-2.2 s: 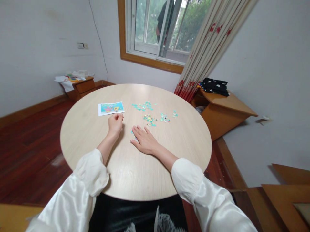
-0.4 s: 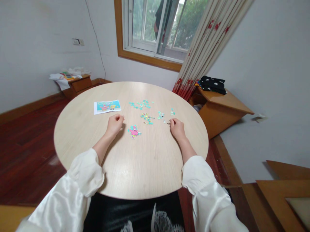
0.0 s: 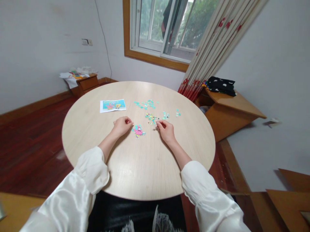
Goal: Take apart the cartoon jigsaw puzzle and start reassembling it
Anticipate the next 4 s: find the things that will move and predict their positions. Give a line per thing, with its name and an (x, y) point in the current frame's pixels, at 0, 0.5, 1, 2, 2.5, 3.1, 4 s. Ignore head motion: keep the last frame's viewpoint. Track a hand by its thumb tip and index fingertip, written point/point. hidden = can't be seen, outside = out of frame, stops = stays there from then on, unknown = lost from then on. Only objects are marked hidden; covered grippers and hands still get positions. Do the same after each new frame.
pink cartoon puzzle section: (139, 132) (141, 133) (144, 135) stops
turquoise and white puzzle piece: (156, 127) (153, 127) (146, 131) stops
left hand: (132, 123)/(131, 125) (141, 131)/(139, 129) (144, 132)/(143, 130) (144, 133)/(145, 133) stops
right hand: (157, 122)/(157, 124) (153, 124)/(153, 125) (149, 131)/(146, 132) (148, 132)/(145, 132) (148, 132)/(147, 132) (147, 132)/(147, 131) (152, 130)/(146, 131)

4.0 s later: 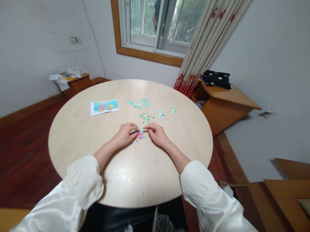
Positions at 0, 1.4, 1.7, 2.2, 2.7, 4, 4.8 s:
pink cartoon puzzle section: (140, 136) (142, 137) (142, 137) (142, 137) (142, 137) (148, 135) (148, 134)
bunch of yellow multicolored puzzle pieces: (146, 117) (147, 118) (145, 117) (144, 116) (134, 115) (134, 118) (134, 118)
black and white patterned puzzle piece: hidden hidden hidden hidden hidden (165, 121) (158, 125)
left hand: (138, 133)/(140, 134) (155, 118)/(152, 112) (152, 117)/(151, 112) (152, 116)/(150, 113) (141, 117)/(144, 115) (157, 146)/(152, 139) (158, 150)/(154, 141)
right hand: (147, 130)/(141, 131) (166, 120)/(163, 112) (164, 120)/(163, 112) (163, 120)/(162, 112) (166, 120)/(161, 115) (165, 122)/(164, 121) (159, 126)/(158, 126)

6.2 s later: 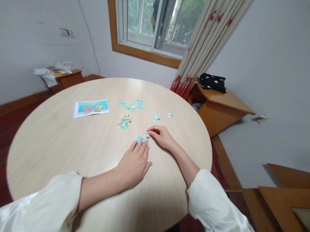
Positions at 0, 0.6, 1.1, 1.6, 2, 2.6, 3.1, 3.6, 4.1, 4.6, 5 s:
black and white patterned puzzle piece: (148, 135) (147, 136) (145, 136) (144, 136) (157, 129) (161, 127) (161, 127) (161, 128) hidden hidden hidden
left hand: (151, 162)/(148, 147) (151, 161)/(148, 146) (151, 161)/(148, 146) (151, 161)/(149, 147) (151, 161)/(149, 147) (150, 156)/(148, 145) (149, 152)/(147, 146) stops
right hand: (148, 132)/(147, 133) (148, 132)/(144, 134) (145, 133)/(142, 135) (144, 134)/(141, 134) (158, 126)/(153, 128) (163, 126)/(158, 126) (163, 125)/(158, 126) (164, 126)/(158, 126) (165, 125)/(159, 125) (165, 125)/(159, 122) (164, 125)/(158, 123)

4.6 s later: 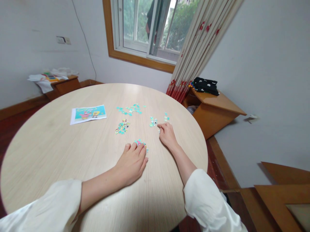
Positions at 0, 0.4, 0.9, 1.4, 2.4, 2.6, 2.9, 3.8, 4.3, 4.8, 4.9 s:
left hand: (147, 157)/(146, 151) (146, 157)/(146, 149) (146, 156)/(146, 150) (129, 142)/(138, 141) (133, 145)/(141, 146) stops

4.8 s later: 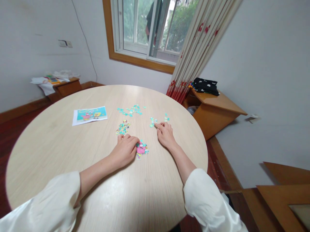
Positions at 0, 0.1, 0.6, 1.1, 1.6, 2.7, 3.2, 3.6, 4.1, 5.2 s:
light green puzzle piece: (152, 126) (152, 126) (150, 131) (150, 131) (146, 133) (148, 141) (147, 140) (148, 139) (147, 139) (148, 133)
right hand: (159, 129)/(154, 125) (158, 130)/(152, 125) (151, 131)/(152, 131) (153, 131)/(150, 128) (150, 135)/(143, 133) (148, 136)/(144, 133) (147, 142)/(145, 139) (147, 140)/(147, 140) (148, 140)/(147, 139) (158, 131)/(153, 130)

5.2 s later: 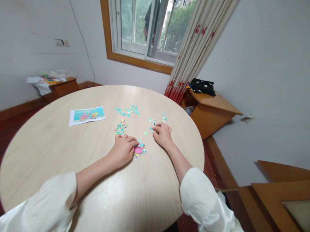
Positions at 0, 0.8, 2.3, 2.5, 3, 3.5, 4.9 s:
turquoise puzzle piece: (151, 128) (153, 132) (144, 141) (144, 141) (145, 142) (147, 142) (147, 144)
right hand: (156, 131)/(151, 130) (153, 133)/(152, 132) (145, 144)/(145, 142) (145, 144)/(145, 142) (145, 144)/(145, 142) (147, 144)/(146, 142) (152, 134)/(151, 133)

